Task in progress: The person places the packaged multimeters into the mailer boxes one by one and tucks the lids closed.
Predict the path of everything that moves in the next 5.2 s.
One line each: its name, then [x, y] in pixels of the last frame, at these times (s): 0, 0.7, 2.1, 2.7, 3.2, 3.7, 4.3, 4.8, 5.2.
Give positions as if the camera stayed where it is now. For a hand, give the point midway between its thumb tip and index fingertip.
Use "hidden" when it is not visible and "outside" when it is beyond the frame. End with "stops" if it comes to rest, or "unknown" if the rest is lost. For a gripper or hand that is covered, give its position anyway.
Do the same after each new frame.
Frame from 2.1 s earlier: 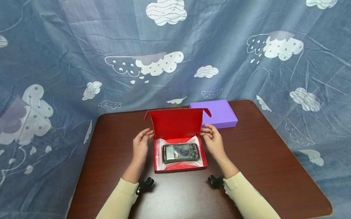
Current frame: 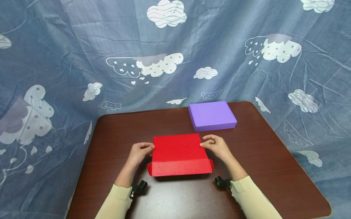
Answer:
left hand: [160, 147] [160, 150] [160, 167] [161, 172] [162, 173] [162, 175] [162, 177] [159, 180] [159, 181]
right hand: [210, 143] [209, 145] [212, 163] [213, 168] [213, 169] [214, 171] [215, 172] [213, 176] [213, 176]

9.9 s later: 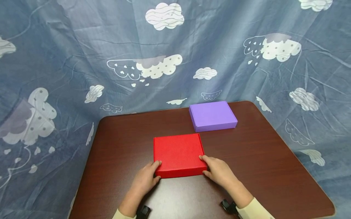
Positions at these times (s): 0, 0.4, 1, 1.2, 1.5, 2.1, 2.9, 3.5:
red mailer box: [179, 156] [179, 154] [177, 152] [175, 149] [172, 143] [170, 131] [172, 121] [173, 121]
left hand: [167, 172] [166, 171] [165, 169] [163, 165] [161, 158] [161, 143] [163, 131] [164, 130]
right hand: [210, 167] [209, 166] [207, 162] [204, 157] [201, 150] [198, 137] [198, 126] [197, 127]

